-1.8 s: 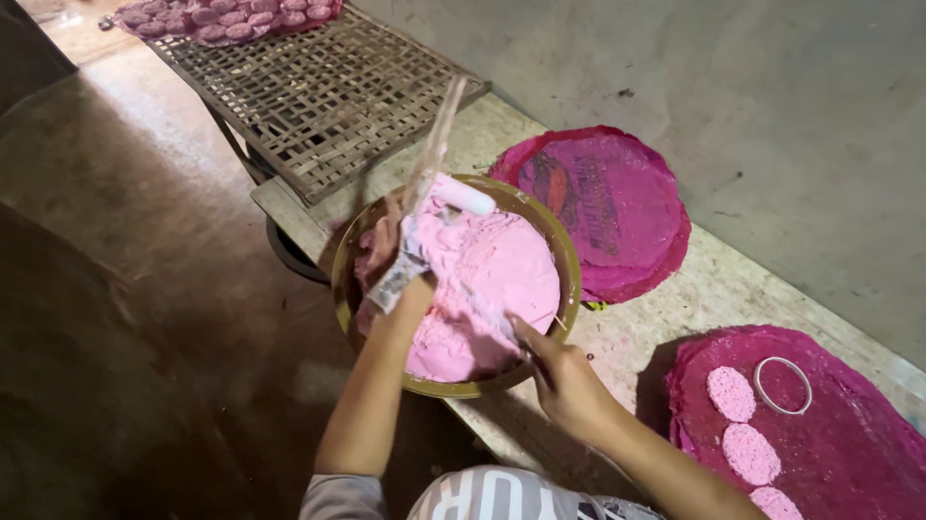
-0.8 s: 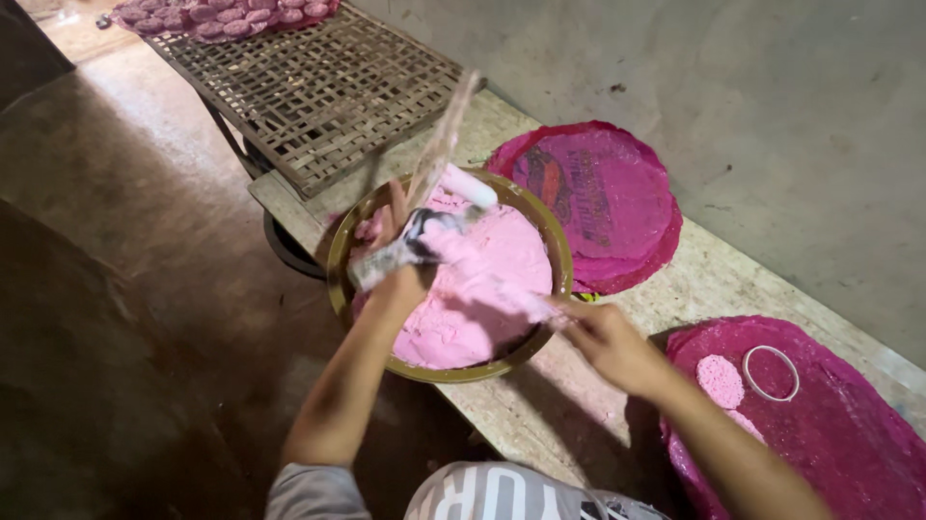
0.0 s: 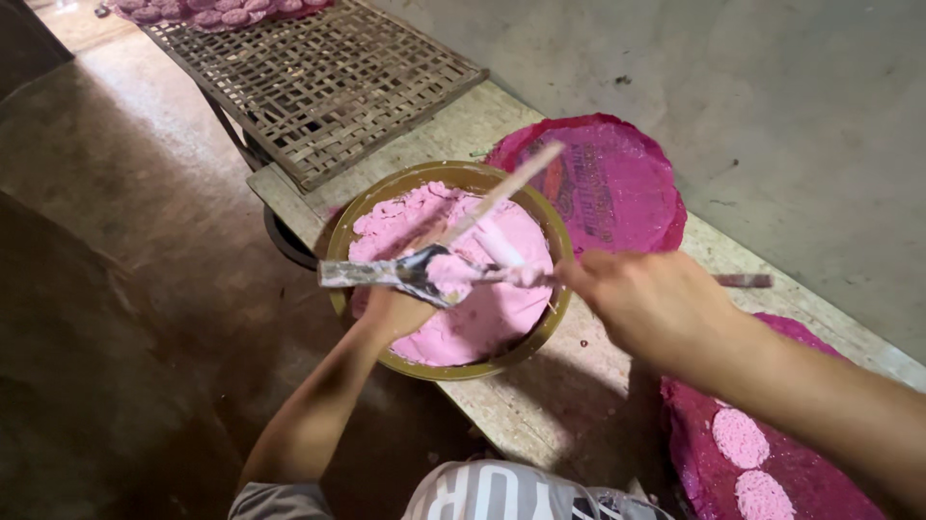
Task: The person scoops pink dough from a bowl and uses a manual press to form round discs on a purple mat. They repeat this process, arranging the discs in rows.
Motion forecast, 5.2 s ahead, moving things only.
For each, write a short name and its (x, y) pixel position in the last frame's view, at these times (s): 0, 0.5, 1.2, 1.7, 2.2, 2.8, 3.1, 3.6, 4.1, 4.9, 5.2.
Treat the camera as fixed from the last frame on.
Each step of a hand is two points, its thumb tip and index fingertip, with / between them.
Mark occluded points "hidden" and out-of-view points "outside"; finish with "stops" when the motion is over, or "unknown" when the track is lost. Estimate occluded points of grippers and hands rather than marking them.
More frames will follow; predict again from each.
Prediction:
wooden dough press with brass cylinder: (437, 261) (435, 266) (431, 254) (432, 269) (392, 232) (420, 219) (426, 224) (411, 206) (519, 283) (731, 488) (808, 472)
dough-covered knife: (550, 276) (549, 291) (542, 273) (539, 284) (508, 256) (500, 286) (507, 274) (521, 268) (501, 279) (470, 296) (470, 296)
round purple mesh mat: (781, 426) (781, 426) (781, 426) (781, 426) (781, 426) (781, 426) (781, 426) (781, 426) (781, 426) (781, 426) (825, 446)
left hand: (461, 289)/(444, 240) (449, 286)/(445, 259) (445, 275)/(437, 223) (452, 270)/(443, 220) (426, 239)/(414, 214) (437, 228)/(398, 181) (441, 235)/(390, 179) (410, 212)/(390, 176) (486, 351)/(509, 342) outside/(750, 496) (743, 444)/(763, 416)
right hand: (617, 299)/(578, 276) (590, 315)/(565, 290) (604, 307)/(575, 273) (590, 311)/(557, 273) (564, 292)/(539, 251) (527, 317)/(509, 278) (533, 318)/(511, 281) (565, 295)/(538, 271) (616, 272)/(578, 206) outside/(816, 454) outside/(788, 519)

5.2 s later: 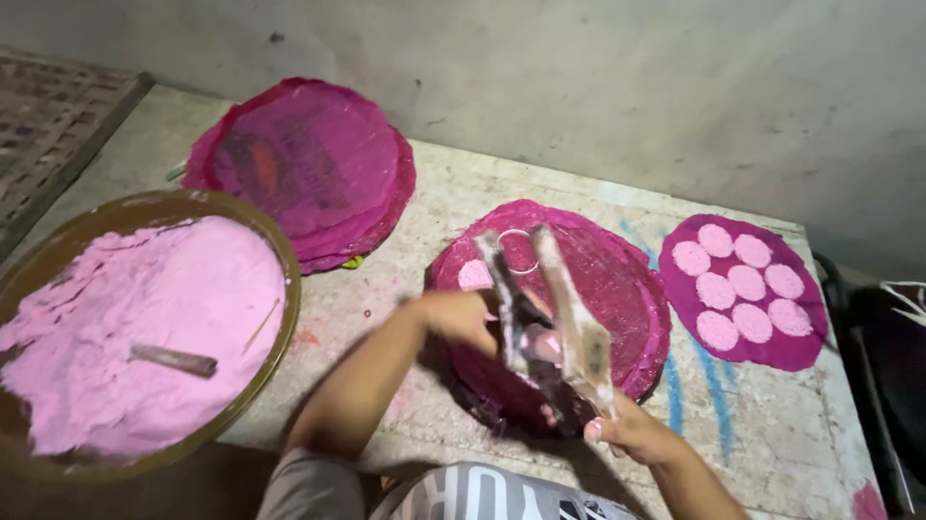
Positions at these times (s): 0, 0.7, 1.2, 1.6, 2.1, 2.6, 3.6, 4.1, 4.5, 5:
wooden dough press with brass cylinder: (553, 339) (660, 342) (616, 338) (544, 345) (512, 311) (507, 312) (500, 302) (517, 295) (606, 294) (592, 297)
white ring mold: (517, 251) (517, 251) (473, 321) (470, 322) (470, 322) (470, 322) (470, 322) (470, 322) (480, 332) (491, 287)
round purple mesh mat: (550, 315) (540, 319) (530, 324) stops
left hand: (500, 346)/(514, 311) (452, 315)/(450, 302) (465, 367)/(466, 341) (457, 309)/(466, 274) (410, 243)/(433, 242) (419, 253)/(432, 257) (415, 231)/(434, 238) (444, 274)/(447, 251) (479, 368)/(482, 292) (495, 299)/(491, 253)
right hand: (593, 431)/(559, 381) (639, 417)/(617, 374) (607, 412)/(591, 373) (596, 387)/(550, 387) (567, 313)/(556, 361) (547, 321)/(565, 370) (537, 314)/(554, 355) (572, 327)/(534, 331) (644, 339)/(589, 327) (632, 338)/(583, 338)

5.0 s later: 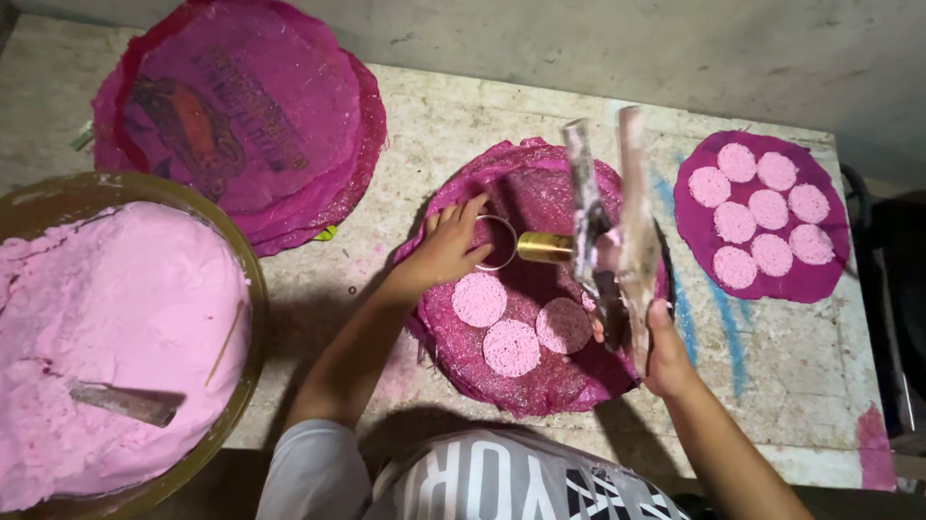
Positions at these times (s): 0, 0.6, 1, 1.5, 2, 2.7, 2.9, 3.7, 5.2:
wooden dough press with brass cylinder: (611, 248) (491, 215) (502, 218) (490, 219) (510, 206) (548, 184) (599, 192) (727, 298) outside
white ring mold: (489, 241) (488, 248) (488, 248) (488, 248) (488, 248) (488, 248) (490, 244) (552, 259) (515, 267)
left hand: (494, 252)/(484, 196) (368, 152)/(404, 167) (393, 162)/(417, 180) (382, 152)/(411, 170) (404, 133)/(428, 152) (461, 230)/(449, 194) (478, 252)/(456, 198) (560, 287)/(551, 235) outside
right hand: (662, 300)/(601, 295) (543, 216)/(562, 264) (542, 219)/(568, 255) (536, 222)/(556, 263) (550, 209)/(570, 246) (593, 207)/(589, 238) (633, 237)/(602, 268) (747, 364)/(680, 359) outside

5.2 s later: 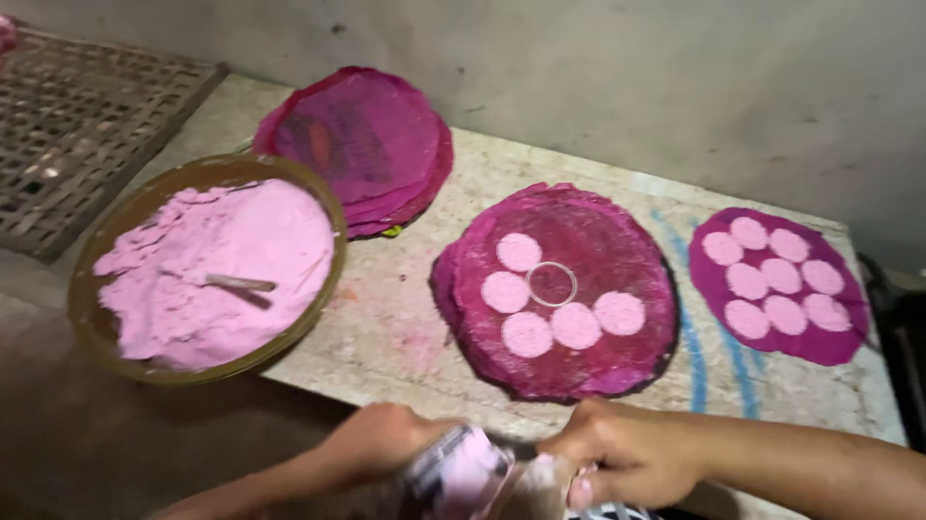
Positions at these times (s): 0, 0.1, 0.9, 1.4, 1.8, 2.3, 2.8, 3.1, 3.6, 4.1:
wooden dough press with brass cylinder: (492, 477) (437, 464) (71, 295) (91, 286) (112, 280) (35, 260) (203, 253) (167, 226) (158, 232) (111, 229)
dough-covered knife: (221, 280) (221, 280) (255, 282) (288, 188) (282, 224) (245, 207) (207, 248) (172, 175) (216, 219) (242, 221)
left hand: (438, 476)/(466, 442) (396, 453)/(419, 415) (125, 312)/(124, 305) (138, 294)/(124, 290) (149, 291)/(133, 285) (85, 257)/(61, 250) (214, 257)/(201, 232) (200, 234)/(182, 219) (189, 244)/(183, 237) (149, 233)/(118, 214)
right hand: (574, 497)/(572, 492) (539, 470)/(533, 468) (272, 283)/(265, 267) (317, 193)/(311, 191) (300, 228)/(299, 228) (277, 207)/(270, 201) (246, 236)/(208, 223) (259, 222)/(211, 189) (266, 248)/(257, 262) (283, 260)/(269, 245)

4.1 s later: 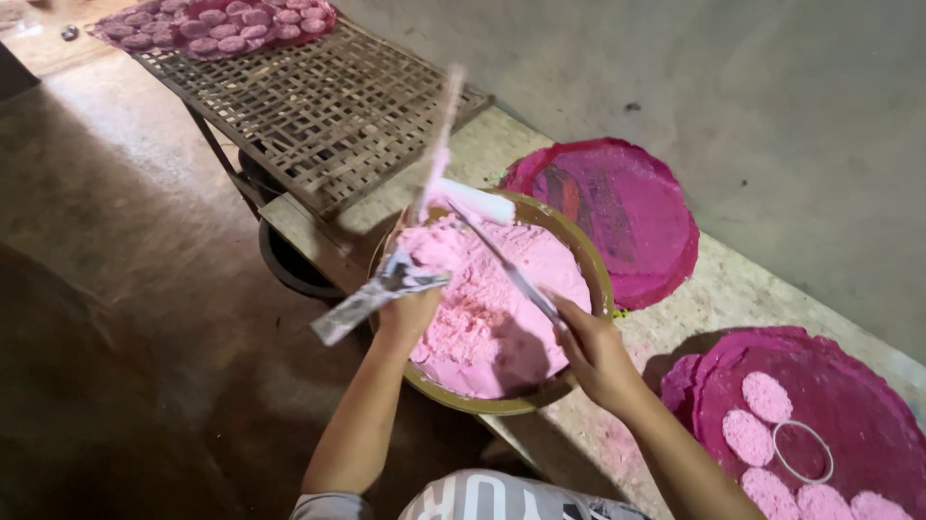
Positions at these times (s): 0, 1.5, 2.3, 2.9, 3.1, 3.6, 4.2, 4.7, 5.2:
wooden dough press with brass cylinder: (412, 248) (441, 282) (468, 273) (427, 230) (436, 241) (432, 226) (435, 248) (462, 238) (402, 230)
dough-covered knife: (521, 279) (566, 319) (536, 300) (501, 337) (532, 302) (509, 325) (565, 255) (549, 283) (546, 275)
left hand: (440, 263)/(422, 236) (475, 304)/(462, 245) (483, 294)/(478, 242) (449, 257)/(436, 221) (460, 261)/(448, 221) (442, 274)/(446, 262) (423, 300)/(441, 271) (480, 290)/(483, 274) (444, 279)/(444, 248)
right hand: (555, 338)/(542, 315) (636, 357)/(594, 306) (571, 324)/(549, 295) (551, 372)/(532, 329) (553, 347)/(538, 310) (553, 359)/(540, 323) (595, 285)/(582, 275) (559, 296)/(555, 270) (565, 319)/(549, 291)

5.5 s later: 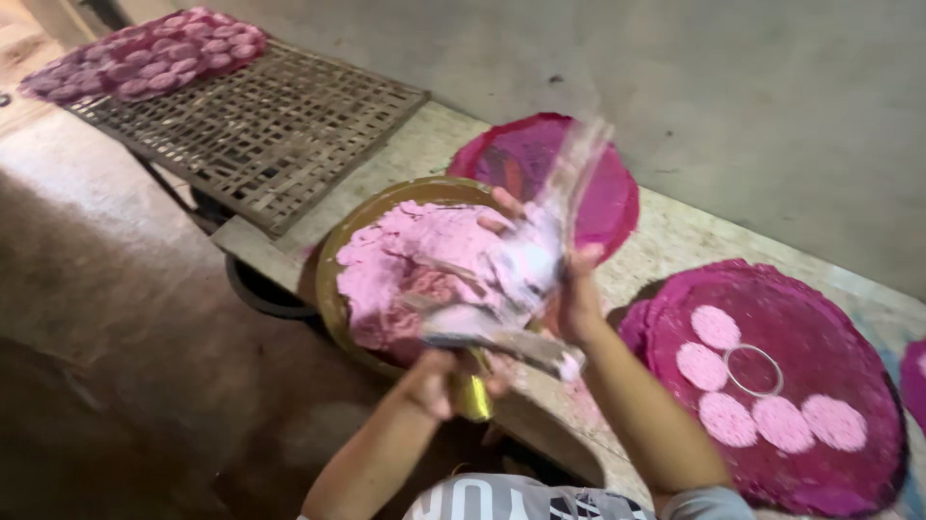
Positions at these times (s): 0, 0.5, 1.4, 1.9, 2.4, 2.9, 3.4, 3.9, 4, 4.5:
wooden dough press with brass cylinder: (509, 296) outside (841, 402) (786, 337) (796, 337) (782, 344) (794, 340) (880, 384) outside outside
left hand: (471, 366)/(509, 339) outside/(723, 496) (765, 302)/(797, 289) (690, 255)/(708, 260) (701, 261)/(720, 267) (708, 261)/(721, 267) (718, 256)/(733, 262) (741, 346)/(745, 345) (746, 384)/(751, 373) (738, 388)/(757, 358)
right hand: (573, 259)/(522, 205) outside (922, 455)/(851, 491) (851, 358)/(828, 410) (856, 361)/(854, 411) (843, 371)/(833, 428) (848, 367)/(839, 416) outside/(848, 424) outside/(879, 440) outside/(910, 500)

